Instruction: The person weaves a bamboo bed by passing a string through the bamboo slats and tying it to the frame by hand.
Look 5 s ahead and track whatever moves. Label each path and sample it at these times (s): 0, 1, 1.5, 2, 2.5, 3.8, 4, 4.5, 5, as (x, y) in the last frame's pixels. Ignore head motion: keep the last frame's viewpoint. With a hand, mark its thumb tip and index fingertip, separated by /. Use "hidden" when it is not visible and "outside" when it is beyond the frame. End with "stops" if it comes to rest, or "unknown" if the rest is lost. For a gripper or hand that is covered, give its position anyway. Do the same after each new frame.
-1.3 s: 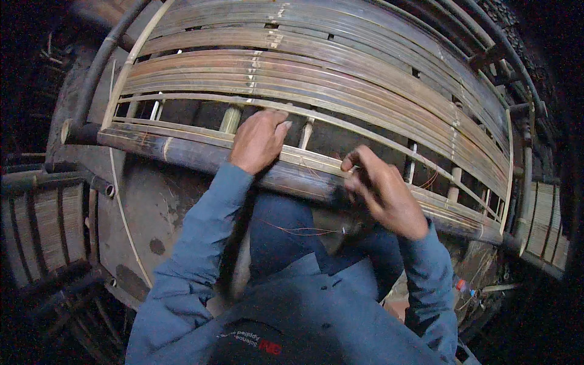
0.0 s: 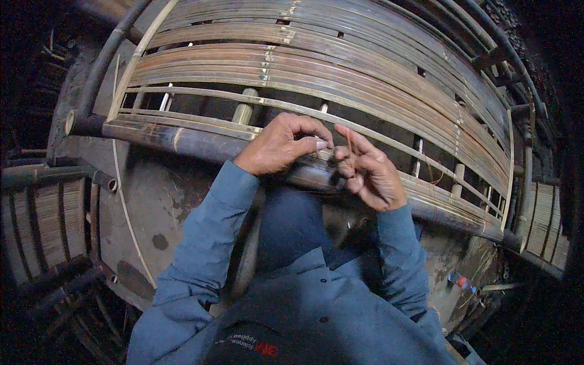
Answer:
thin orange string: (349, 146) (318, 168) (317, 164) (304, 154) (311, 144) (320, 150) (323, 149) (331, 132) (302, 159)
long thin bamboo slat: (325, 116) (325, 116) (325, 116) (325, 116) (325, 116) (324, 133) (327, 133) (324, 129) (319, 129)
left hand: (324, 147)/(328, 147) (212, 316)/(222, 321) (305, 206)/(289, 190) (215, 282)/(219, 289) (138, 339)/(134, 337) (309, 123)/(314, 112) (311, 122)/(315, 115) (325, 120)/(331, 120) (263, 248)/(262, 255)
right hand: (349, 163)/(333, 142) (348, 217)/(328, 221) (383, 201)/(366, 205) (412, 173)/(392, 179) (396, 169)/(375, 180) (340, 127)/(341, 122) (333, 126)/(336, 121) (344, 134)/(343, 125) (450, 154)/(423, 140)

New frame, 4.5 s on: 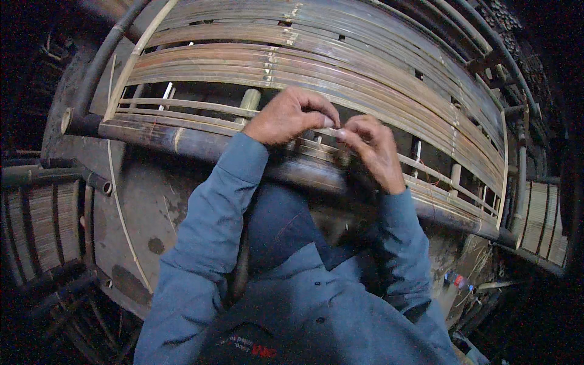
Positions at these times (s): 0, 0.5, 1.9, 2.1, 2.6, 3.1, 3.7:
thin orange string: (332, 133) (305, 160) (317, 141) (327, 150) (346, 208) (348, 244) (218, 217)
left hand: (327, 121)/(332, 121) (265, 250)/(263, 257) (322, 164)/(318, 161) (328, 172)/(323, 173) (207, 342)/(209, 344) (154, 182)/(131, 176) (169, 169)/(156, 144)
right hand: (344, 135)/(343, 127) (449, 152)/(425, 140) (365, 186)/(349, 193) (382, 178)/(365, 185) (370, 169)/(351, 177) (413, 212)/(415, 200) (216, 148)/(215, 158)

